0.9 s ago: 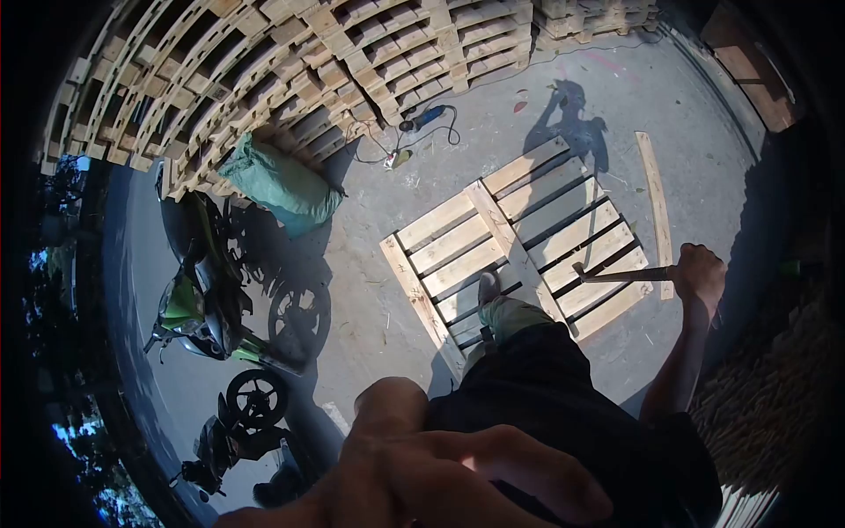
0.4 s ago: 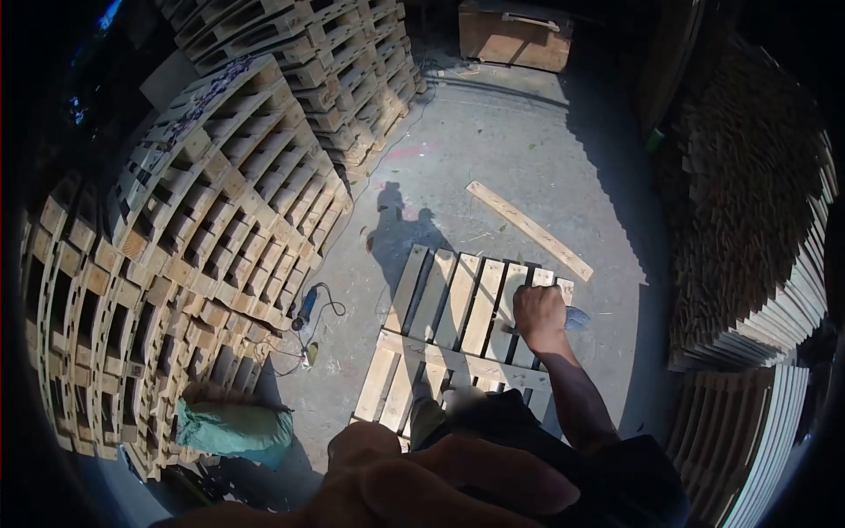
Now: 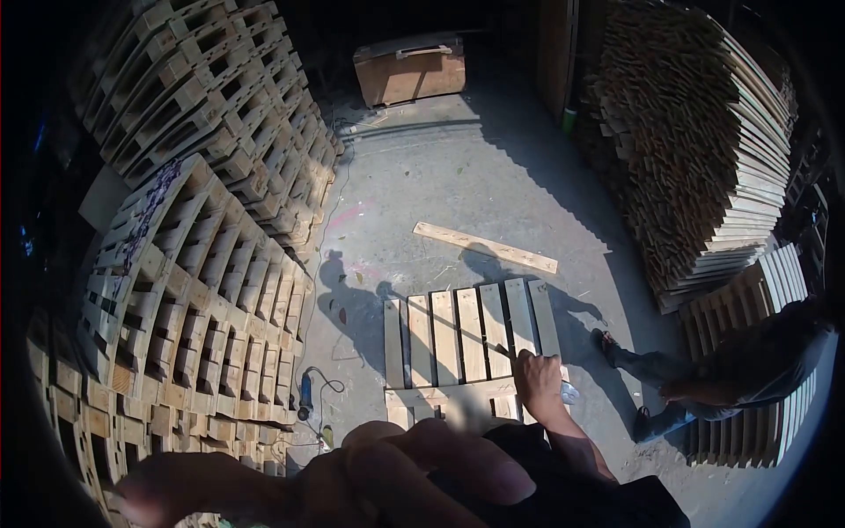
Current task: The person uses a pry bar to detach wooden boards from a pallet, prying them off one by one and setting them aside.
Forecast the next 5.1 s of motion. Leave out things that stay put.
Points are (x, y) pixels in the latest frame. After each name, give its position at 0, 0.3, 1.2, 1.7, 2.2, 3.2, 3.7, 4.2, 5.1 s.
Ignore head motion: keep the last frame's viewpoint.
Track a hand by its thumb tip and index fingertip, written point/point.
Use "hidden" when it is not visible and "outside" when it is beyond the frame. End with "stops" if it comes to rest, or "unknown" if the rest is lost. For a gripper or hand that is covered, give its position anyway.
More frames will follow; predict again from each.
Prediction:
long dark metal pry bar: (507, 354) (521, 363) (557, 386) (597, 401) (617, 405) (615, 407) (572, 350) (542, 334) (543, 370)
left hand: outside (448, 419)/(533, 346) (741, 482)/(753, 463) unknown
right hand: (526, 366)/(528, 369) (536, 410)/(538, 408) (548, 446)/(558, 426) (596, 448)/(599, 429) (616, 459)/(615, 441) (592, 424)/(598, 411) (585, 360)/(594, 341) (561, 349)/(559, 331) (575, 398)/(583, 392)

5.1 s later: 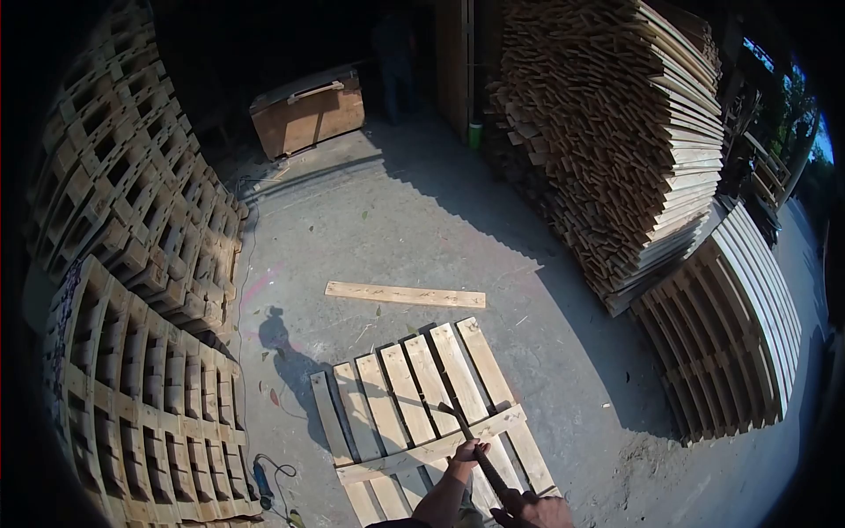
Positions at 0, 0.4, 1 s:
long dark metal pry bar: (478, 454) (523, 464) (567, 521)
left hand: (478, 438)/(478, 439) (510, 449)/(510, 453) (560, 510)/(556, 512)
right hand: (509, 516)/(521, 501) (595, 519)/(600, 511) outside

